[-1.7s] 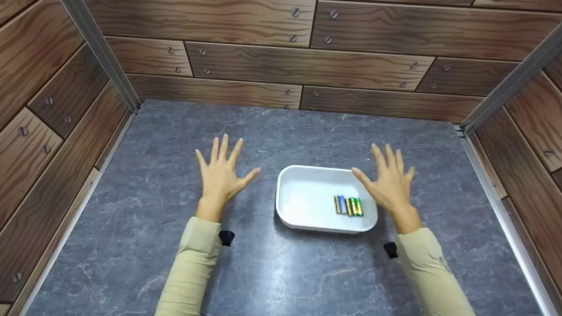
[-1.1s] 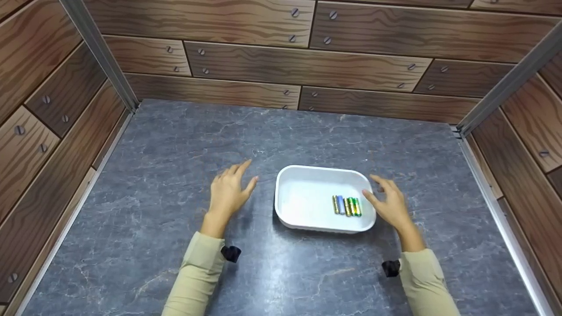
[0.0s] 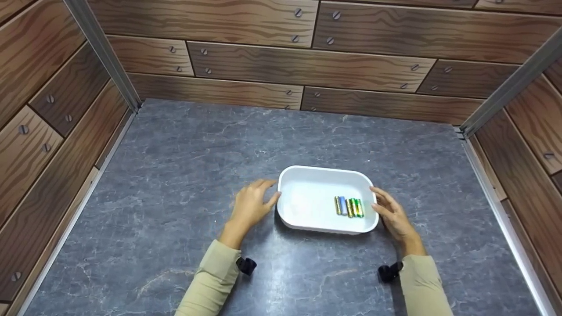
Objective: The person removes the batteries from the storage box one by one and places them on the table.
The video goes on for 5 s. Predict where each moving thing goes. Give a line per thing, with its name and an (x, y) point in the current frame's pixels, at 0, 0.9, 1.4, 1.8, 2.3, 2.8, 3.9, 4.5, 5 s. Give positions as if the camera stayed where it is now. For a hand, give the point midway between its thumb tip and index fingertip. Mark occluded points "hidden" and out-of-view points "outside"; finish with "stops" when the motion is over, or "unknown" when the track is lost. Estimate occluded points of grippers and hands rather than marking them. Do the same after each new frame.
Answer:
black and gold battery: (338, 205) (338, 205) (338, 205) (338, 205) (336, 205) (336, 205) (322, 194) (299, 185) (278, 186)
left hand: (287, 190) (324, 201) (336, 206) (341, 206) (343, 208) (341, 210) (329, 199) (309, 191) (288, 191)

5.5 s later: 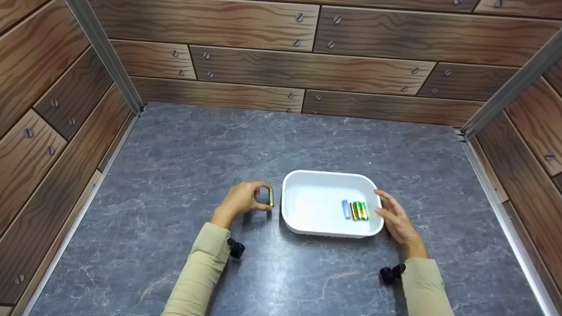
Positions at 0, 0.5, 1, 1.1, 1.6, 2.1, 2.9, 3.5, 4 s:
left hand: (281, 202) (276, 207) (276, 207) (276, 207) (277, 202) (283, 196) (311, 201) (327, 210) (337, 215)

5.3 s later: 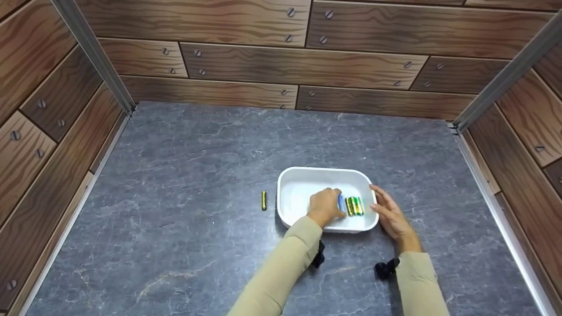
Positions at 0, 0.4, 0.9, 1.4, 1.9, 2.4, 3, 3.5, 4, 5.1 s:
blue battery: (342, 204) (342, 205) (341, 202) (336, 198) (327, 196) (312, 195) (291, 192) (279, 193) (267, 198) (258, 200)
left hand: (349, 207) (346, 209) (346, 209) (344, 203) (336, 202) (321, 201) (301, 197) (290, 198) (278, 201) (269, 204)

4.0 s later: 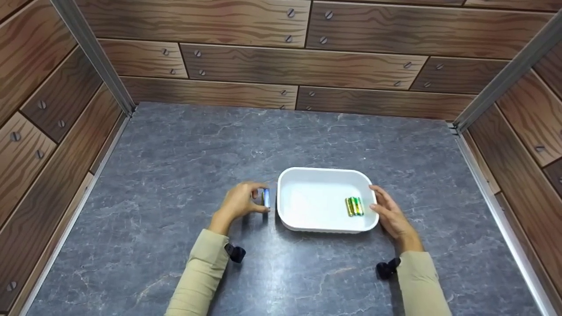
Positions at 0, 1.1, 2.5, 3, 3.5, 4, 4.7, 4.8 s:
left hand: (279, 202) (269, 205) (294, 193) (318, 195) (336, 204) (345, 209) (349, 208) (350, 208)

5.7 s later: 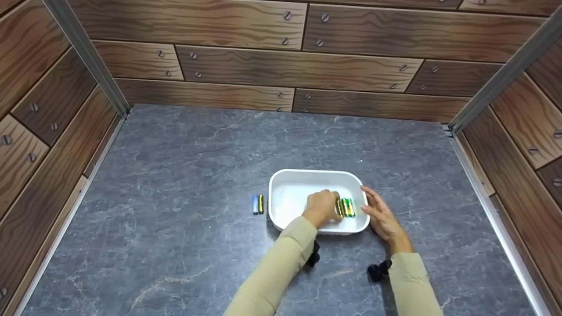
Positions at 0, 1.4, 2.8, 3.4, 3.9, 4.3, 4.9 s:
black and gold battery: (339, 207) (324, 194) (277, 192) (261, 201) (251, 204) stops
left hand: (345, 213) (332, 199) (287, 197) (272, 204) (262, 209) stops

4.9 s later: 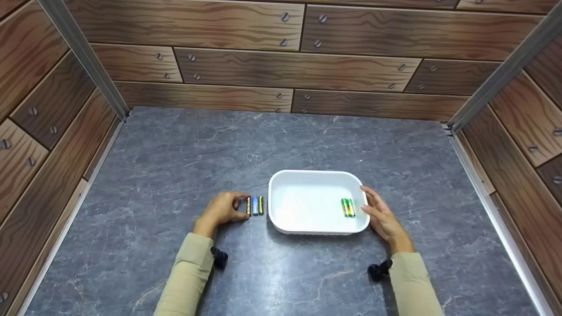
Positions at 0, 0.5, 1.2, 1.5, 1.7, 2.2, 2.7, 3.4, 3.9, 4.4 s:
left hand: (259, 210) (260, 204) (273, 195) (284, 196) (294, 198) (313, 202) (330, 206) (342, 208) (349, 208) (352, 208)

